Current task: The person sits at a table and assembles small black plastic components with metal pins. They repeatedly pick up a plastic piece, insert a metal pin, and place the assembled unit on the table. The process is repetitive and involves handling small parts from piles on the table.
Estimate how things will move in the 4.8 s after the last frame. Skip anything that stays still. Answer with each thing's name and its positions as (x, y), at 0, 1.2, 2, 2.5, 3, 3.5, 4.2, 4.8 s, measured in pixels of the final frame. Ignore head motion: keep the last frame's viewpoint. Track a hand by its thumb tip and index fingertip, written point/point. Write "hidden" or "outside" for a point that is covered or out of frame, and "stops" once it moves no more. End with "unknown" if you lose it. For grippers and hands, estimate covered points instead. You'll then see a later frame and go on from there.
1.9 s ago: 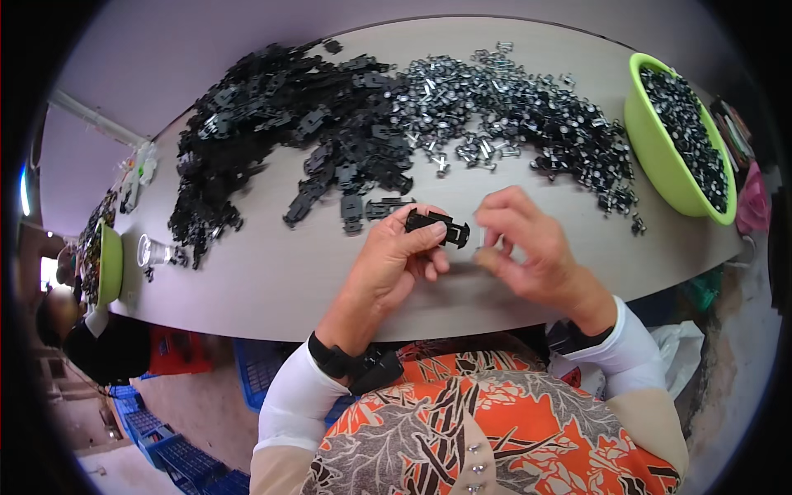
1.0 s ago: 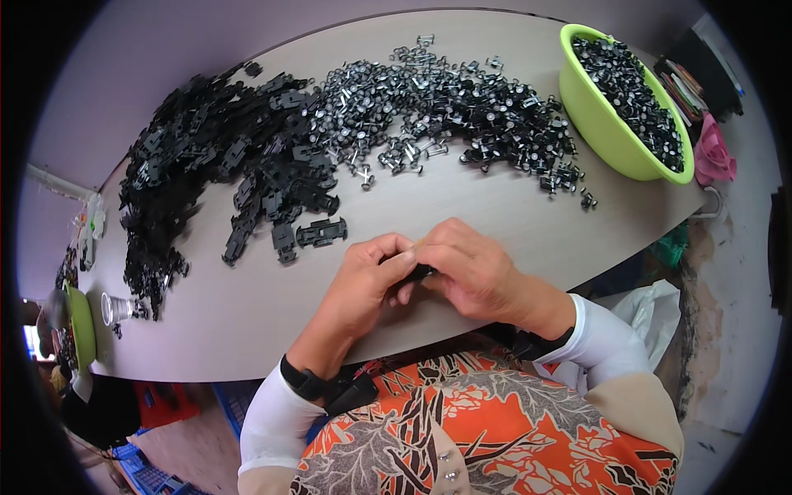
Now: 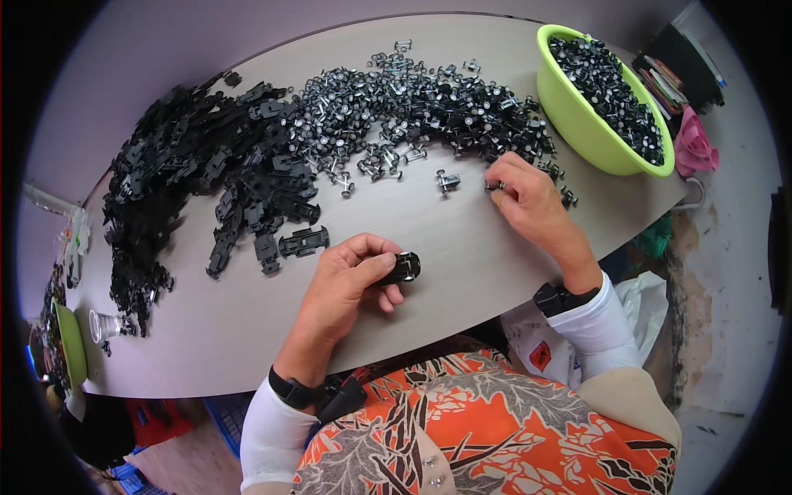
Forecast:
black plastic toy car chassis: (397, 267) (398, 261) (386, 265) (377, 281) (282, 388) hidden hidden hidden
black plastic toy car chassis: (303, 243) (303, 243) (303, 243) (303, 243) (303, 243) (303, 243) (323, 262) (319, 268)
metal axle with wheels: (408, 266) (411, 259) hidden hidden (298, 385) hidden hidden hidden
wheel axle with black gearbox: (495, 187) (448, 235) (393, 262) (377, 277) hidden hidden hidden hidden
metal axle with wheels: (442, 182) (442, 182) (442, 182) (442, 182) (445, 182) (408, 209) (400, 254) (402, 251)
wheel axle with black gearbox: (452, 181) (452, 181) (452, 181) (452, 181) (453, 179) (413, 206) (405, 202) (405, 202)
left hand: (390, 254)/(398, 255) (387, 248)/(402, 245) (375, 255)/(383, 268) (377, 281)/(370, 290) (285, 390)/(262, 389) (264, 299)/(256, 294) (323, 271)/(320, 249) (318, 281)/(311, 238)
right hand: (500, 192)/(491, 180) (465, 220)/(464, 211) (415, 270)/(409, 268) (399, 290)/(391, 289) (459, 183)/(446, 172) (426, 185)/(421, 184) (407, 255)/(397, 247) (407, 254)/(403, 242)

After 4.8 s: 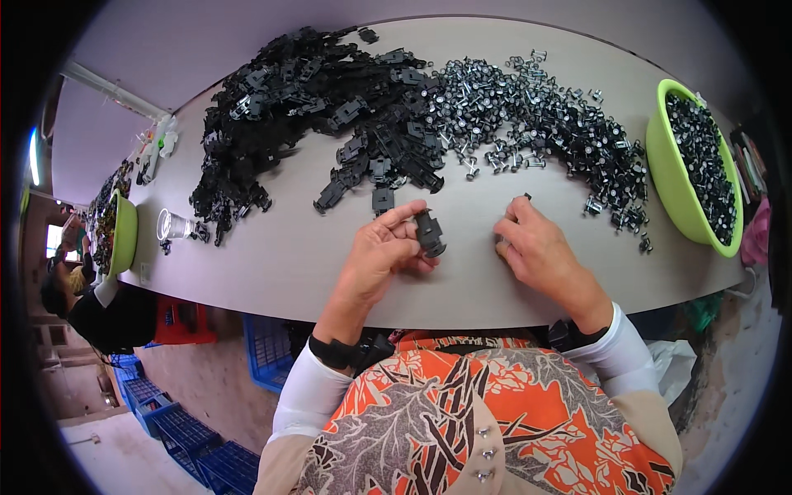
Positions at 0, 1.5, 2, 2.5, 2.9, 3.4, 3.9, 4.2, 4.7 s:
black plastic toy car chassis: (428, 233) (470, 248) (473, 251) (467, 230) (465, 237) (467, 234) (466, 229) (469, 238) (422, 257)
metal axle with wheels: (500, 241) (490, 250) (486, 240) (482, 231) (480, 240) (483, 238) (467, 247) (457, 253) (438, 264)
wheel axle with black gearbox: (526, 198) (526, 198) (526, 198) (519, 209) (524, 222) (514, 222) (474, 226) (473, 233) hidden
left hand: (424, 244)/(425, 204) (475, 224)/(476, 236) (475, 226)/(476, 238) (455, 221)/(461, 211) (453, 233)/(458, 222) (454, 225)/(461, 222) (456, 214)/(469, 223) (462, 225)/(463, 237) (421, 259)/(399, 250)
right hand: (504, 245)/(504, 234) (490, 266)/(482, 235) (479, 268)/(477, 240) (529, 218)/(524, 214) (536, 216)/(538, 215) (522, 229)/(519, 221) (489, 236)/(484, 233) (485, 245)/(479, 245) (463, 263)/(443, 236)

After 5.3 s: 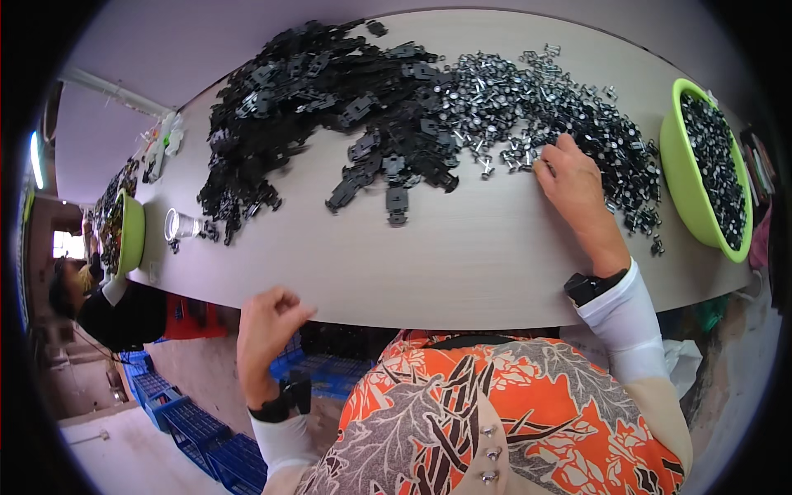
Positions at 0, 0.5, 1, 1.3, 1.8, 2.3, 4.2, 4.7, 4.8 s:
black plastic toy car chassis: (397, 204) (401, 197) (458, 222) (478, 236) (496, 258) (515, 255) (480, 247) (478, 254) (476, 256)
metal axle with wheels: hidden (547, 194) (502, 232) (494, 241) (507, 250) (519, 258) hidden hidden hidden
wheel axle with black gearbox: hidden hidden (610, 208) (610, 208) (610, 208) (610, 208) (486, 245) (480, 249) (479, 248)
left hand: (312, 311)/(296, 311) (400, 203)/(390, 191) (465, 233)/(464, 207) (488, 246)/(483, 232) (498, 260)/(489, 253) (513, 255)/(507, 253) (468, 230)/(482, 232) (469, 235)/(471, 252) (470, 237)/(470, 253)
right hand: (539, 161)/(547, 165) (548, 196)/(552, 191) (507, 246)/(502, 220) (500, 247)/(491, 222) (501, 274)/(504, 259) (513, 276)/(521, 241) (499, 253)/(496, 250) (493, 268)/(497, 267) (488, 269)/(492, 268)

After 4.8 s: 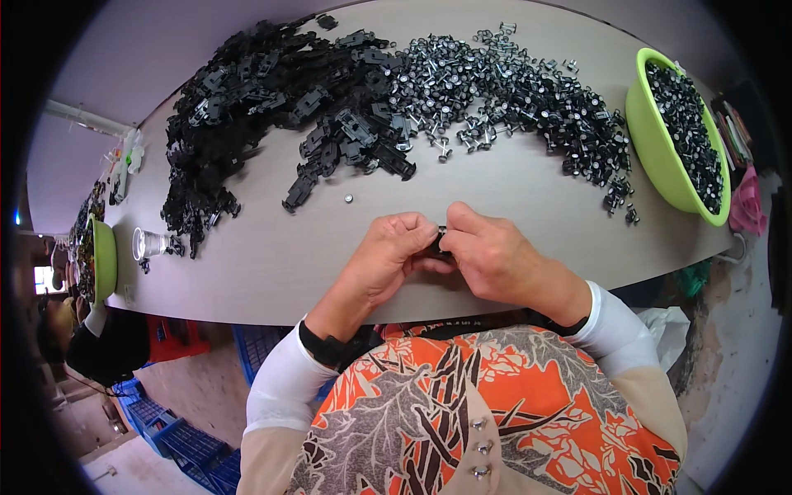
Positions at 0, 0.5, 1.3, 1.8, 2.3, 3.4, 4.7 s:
black plastic toy car chassis: (439, 243) (381, 273) hidden hidden hidden hidden hidden
black plastic toy car chassis: hidden hidden hidden hidden (414, 225) (460, 227) (459, 236)
metal axle with wheels: hidden hidden hidden (510, 180) (506, 216) (476, 229) (477, 238)
left hand: (432, 223)/(434, 240) (387, 269)/(366, 264) (349, 136)/(352, 113) (361, 171)/(362, 139) (404, 239)/(404, 219) (456, 213)/(460, 219) (440, 202)/(465, 224)
right hand: (455, 255)/(458, 254) (449, 244)/(423, 225) (490, 162)/(488, 146) (516, 188)/(506, 169) (509, 219)/(506, 207) (478, 240)/(474, 218) (525, 220)/(523, 214)

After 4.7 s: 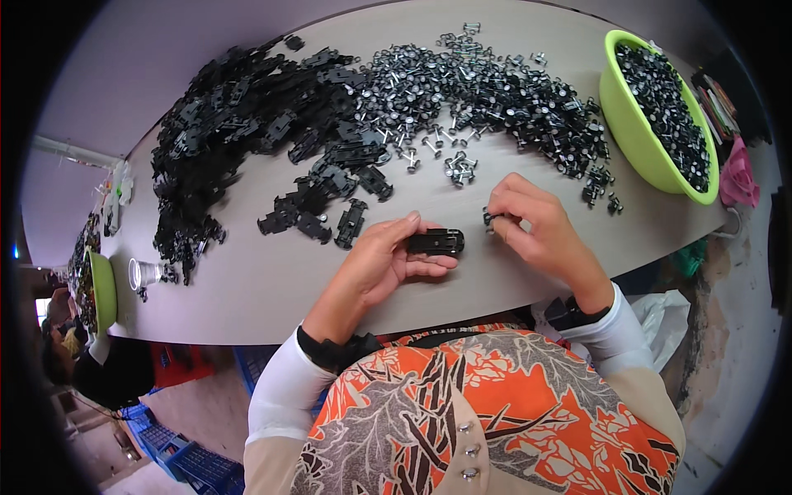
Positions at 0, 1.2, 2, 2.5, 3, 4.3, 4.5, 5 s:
black plastic toy car chassis: (436, 243) (385, 274) hidden hidden hidden hidden hidden hidden
black plastic toy car chassis: (350, 223) (350, 223) (350, 223) (383, 221) (409, 221) (421, 250) (427, 247) (433, 254)
metal axle with wheels: hidden hidden hidden hidden (476, 210) (448, 245) (453, 239) (449, 247)
left hand: (413, 211)/(440, 230) (393, 270)/(373, 274) (306, 258)/(301, 257) (380, 229)/(370, 223) (416, 236)/(414, 217) (426, 232)/(426, 237) (428, 241)/(428, 240) (427, 226)/(436, 242)
right hand: (499, 220)/(497, 214) (427, 276)/(403, 251) (473, 190)/(459, 178) (477, 195)/(471, 172) (499, 204)/(488, 182) (454, 254)/(440, 231) (462, 249)/(448, 223) (451, 266)/(443, 246)

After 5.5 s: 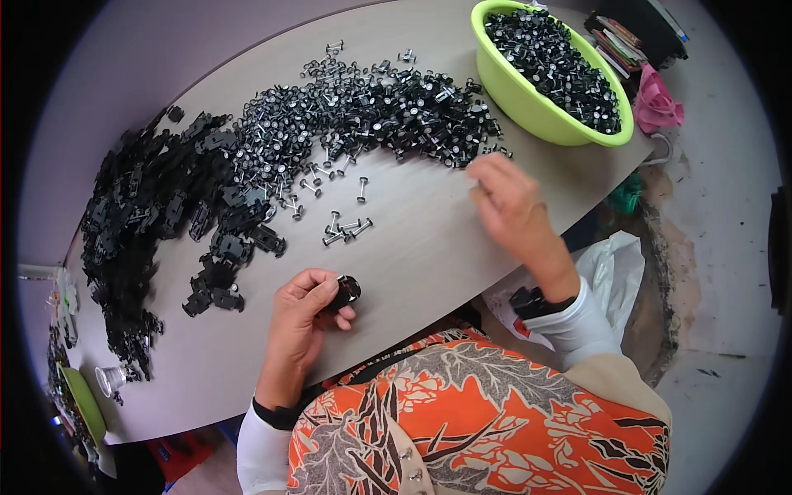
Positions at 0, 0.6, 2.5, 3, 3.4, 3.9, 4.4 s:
black plastic toy car chassis: (226, 299) (226, 299) (226, 302) (258, 305) (297, 298) (288, 282) (333, 358)
metal axle with wheels: hidden hidden hidden (375, 233) (381, 246) (362, 250) (393, 254)
left hand: (330, 278)/(337, 281) (307, 268)/(351, 272) (228, 317)/(223, 299) (254, 305)/(242, 298) (290, 300)/(278, 276) (297, 305)/(286, 280) (302, 324)/(295, 300)
right hand: (479, 191)/(471, 180) (356, 284)/(348, 282) (379, 227)/(370, 221) (388, 251)/(376, 228) (395, 248)/(384, 238) (381, 250)/(361, 240) (398, 259)/(385, 245)

